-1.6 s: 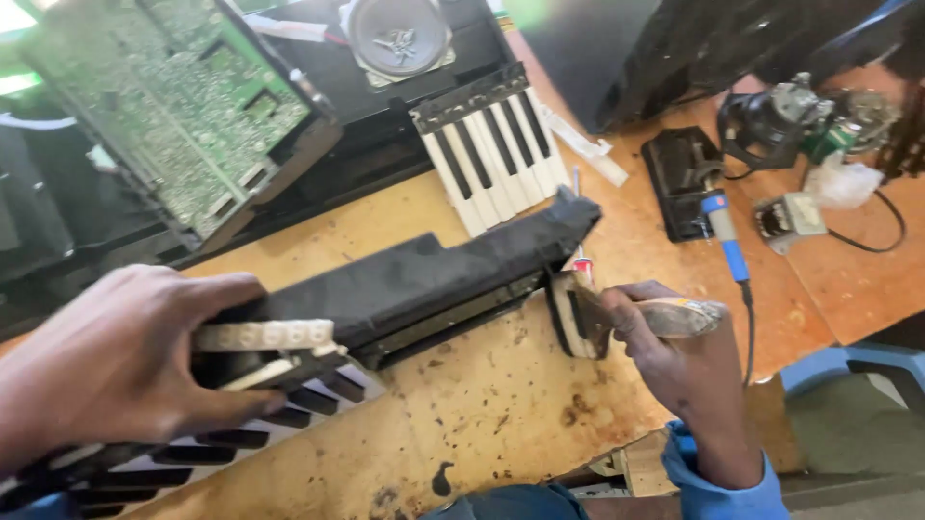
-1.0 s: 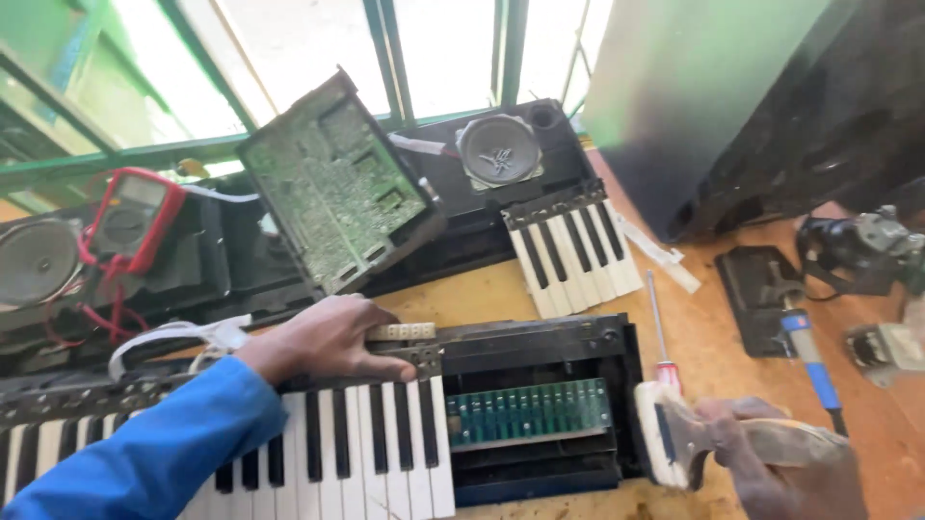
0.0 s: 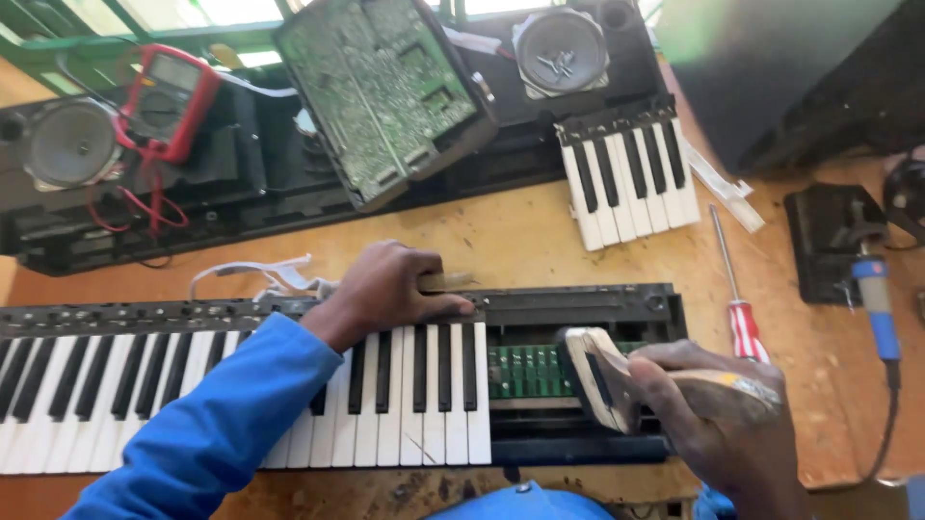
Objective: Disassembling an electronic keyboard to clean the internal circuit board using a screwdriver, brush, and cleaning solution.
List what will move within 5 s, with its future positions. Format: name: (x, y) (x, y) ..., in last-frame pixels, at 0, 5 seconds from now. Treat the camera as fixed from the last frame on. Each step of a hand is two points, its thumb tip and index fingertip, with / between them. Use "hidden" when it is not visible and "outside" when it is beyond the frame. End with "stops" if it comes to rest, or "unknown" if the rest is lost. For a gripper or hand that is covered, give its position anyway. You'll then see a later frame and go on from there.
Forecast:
long keyboard key assembly: (296, 387) (328, 326)

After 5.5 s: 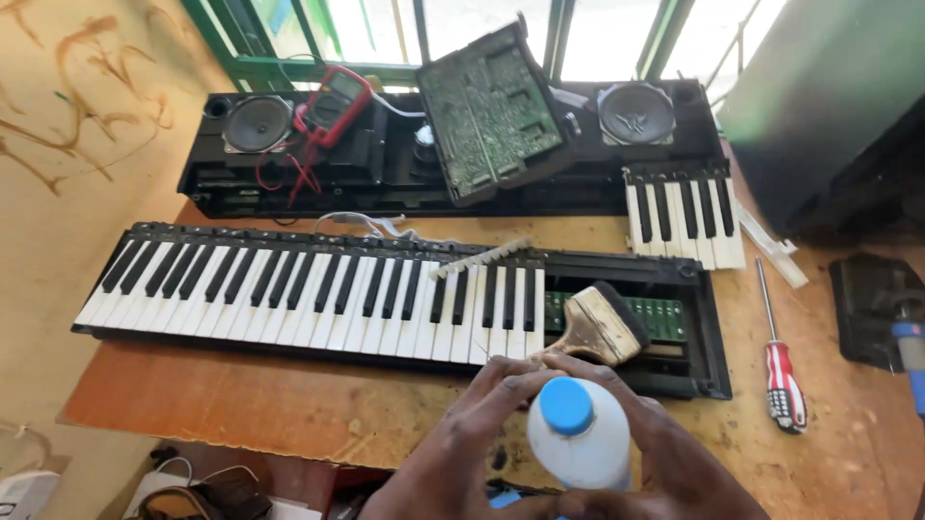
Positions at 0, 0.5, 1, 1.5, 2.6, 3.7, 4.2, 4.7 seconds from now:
wooden-handled paintbrush: (590, 332) (590, 332) (590, 332) (590, 332) (590, 335) (460, 325) stops
white plastic solution bottle: (581, 438) (630, 383) (611, 361) (620, 366) (734, 338) (764, 281) (735, 269) (697, 267)
blue bottle cap: (565, 404) (601, 335) (566, 318) (568, 320) hidden (394, 338) (405, 336) (411, 338)
left hand: (571, 494)/(573, 375) (596, 345)/(618, 315) (572, 303)/(545, 350) (594, 313)/(592, 298) (587, 368)/(557, 338) (426, 346)/(407, 336) (438, 335)/(420, 338) (444, 336)/(424, 342)
right hand: (566, 497)/(549, 355) (593, 423)/(599, 329) (587, 395)/(609, 311) (597, 396)/(616, 320) (703, 360)/(746, 299) (743, 319)/(682, 248) (712, 305)/(653, 238) (690, 301)/(618, 245)

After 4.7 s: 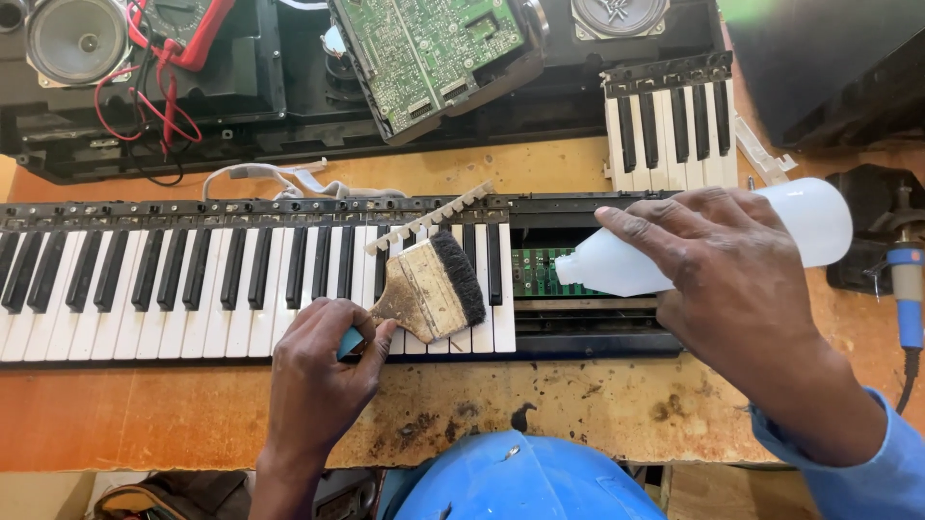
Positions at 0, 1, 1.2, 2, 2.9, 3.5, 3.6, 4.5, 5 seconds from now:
wooden-handled paintbrush: (416, 296) (418, 295) (419, 296) (422, 298) (413, 296) (413, 296) (413, 296) (445, 301) (688, 251)
white plastic solution bottle: (708, 238) (733, 218) (815, 242) (842, 258) (841, 198) (805, 205) stops
blue bottle cap: (350, 341) (350, 344) (354, 341) (359, 338) (333, 245) (342, 253) (337, 255) (354, 358) (393, 311)
grey rubber contact strip: (429, 218) (429, 218) (429, 218) (429, 218) (438, 216) (417, 207) (399, 216) (353, 223) (353, 223)
left hand: (393, 330)/(367, 344) (395, 333)/(372, 347) (395, 334)/(374, 345) (404, 330)/(380, 342) (391, 252)/(353, 256) (389, 251)/(358, 260) (381, 253)/(349, 264) (417, 371)/(389, 369) (468, 304)/(430, 318)
right hand: (691, 275)/(607, 206) (697, 254)/(633, 178) (778, 275)/(722, 187) (800, 292)/(746, 208) (799, 222)/(875, 168) (768, 247)/(859, 194) (798, 237)/(918, 209) (478, 365)/(467, 303) (662, 277)/(679, 256)

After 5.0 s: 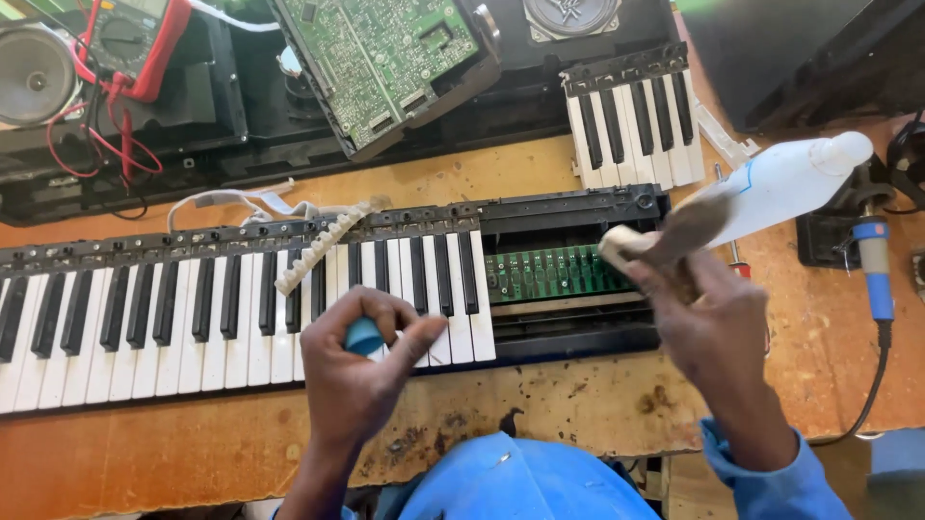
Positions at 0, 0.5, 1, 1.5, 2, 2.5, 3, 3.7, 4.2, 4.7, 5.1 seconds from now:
wooden-handled paintbrush: (658, 246) (613, 245) (544, 248) (538, 236) (559, 245) (687, 238) (653, 239) (587, 262) (660, 250) (692, 243) (607, 243)
blue bottle cap: (363, 337) (370, 325) (374, 326) (379, 324) (380, 329) (380, 329) (385, 333) (392, 335) stops
left hand: (438, 322)/(402, 339) (425, 299)/(398, 333) (421, 299)/(399, 334) (424, 299)/(404, 331) (424, 301)/(404, 333) (424, 306)/(396, 339) (427, 308)/(403, 340) stops
right hand: (633, 274)/(649, 251) (564, 254)/(600, 270) (498, 258)/(524, 265) (498, 249)/(513, 235) (509, 259)/(541, 272) (648, 246)/(667, 251) (606, 237)/(620, 246) (551, 264)/(574, 277) (627, 255)/(642, 237) (650, 248)/(672, 280) (568, 246)/(592, 247)

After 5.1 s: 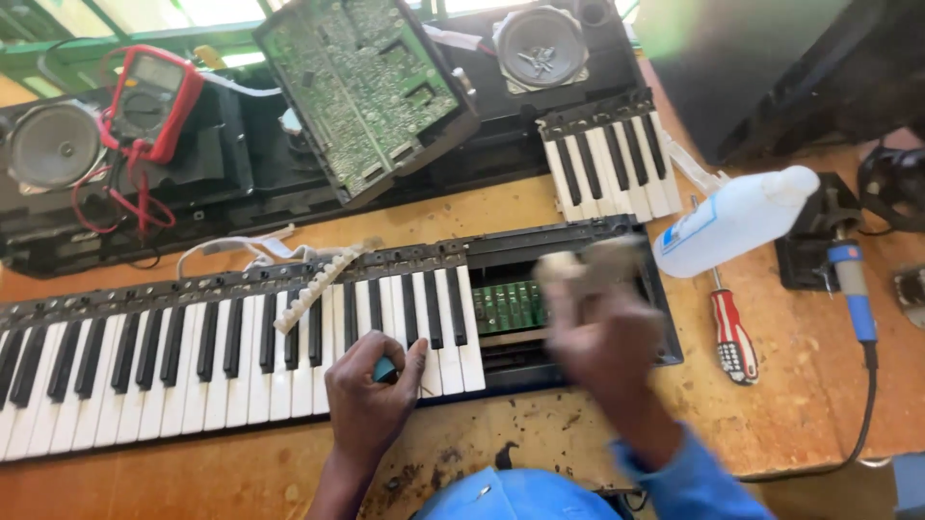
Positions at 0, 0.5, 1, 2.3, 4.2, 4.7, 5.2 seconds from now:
wooden-handled paintbrush: (585, 272) (723, 358) (659, 368) hidden (738, 356) stops
white plastic solution bottle: (733, 221) (733, 221) (733, 221) (733, 221) (754, 209) stops
blue bottle cap: (384, 368) (381, 368) (411, 353) (656, 329) hidden hidden (798, 169)
left hand: (421, 343)/(396, 374) (423, 343)/(397, 373) (419, 355)/(430, 349) (672, 347)/(667, 300) (759, 255)/(758, 160) (757, 251)/(756, 155) (755, 247)/(749, 153)
right hand: (547, 276)/(571, 276) (693, 343)/(715, 313) (672, 373)/(677, 339) (674, 310)/(680, 277) unknown

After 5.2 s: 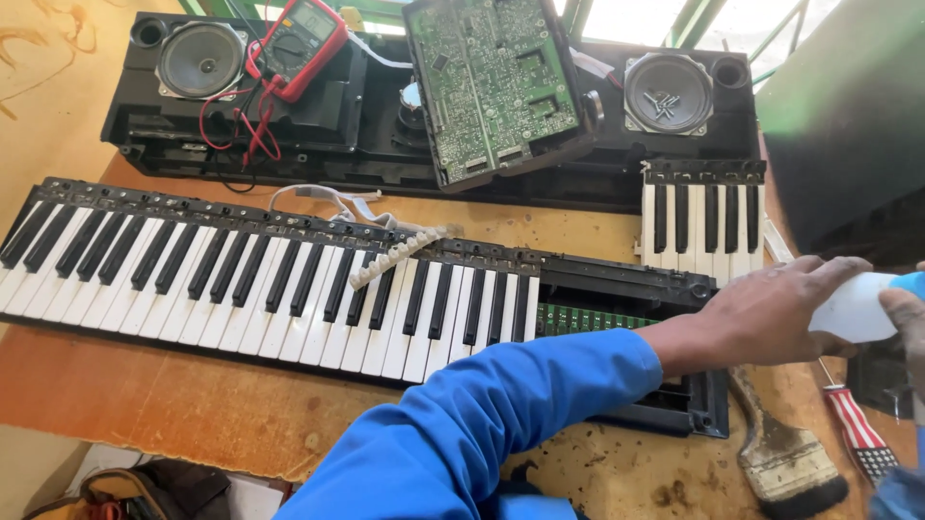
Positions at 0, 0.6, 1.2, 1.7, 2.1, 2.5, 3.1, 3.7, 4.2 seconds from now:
white plastic solution bottle: (846, 309) (823, 318) stops
grey rubber contact strip: (396, 256) (441, 241) (518, 239) (663, 326) (733, 197) (728, 221) stops
left hand: (850, 355)/(869, 261) (466, 247)/(454, 213) (516, 253)/(516, 230) (654, 346)/(670, 305) (731, 263)/(701, 251) (710, 269)/(688, 233) (406, 348)/(384, 306) (419, 383)/(403, 339) (417, 382)/(400, 338)
right hand: (892, 291)/(915, 269) (886, 375)/(924, 350) (708, 418)/(691, 390) (711, 322)/(694, 296) (754, 165)/(756, 142) (748, 143)/(781, 119) (692, 355)/(687, 354) (629, 334)/(648, 333) (560, 284)/(585, 278)

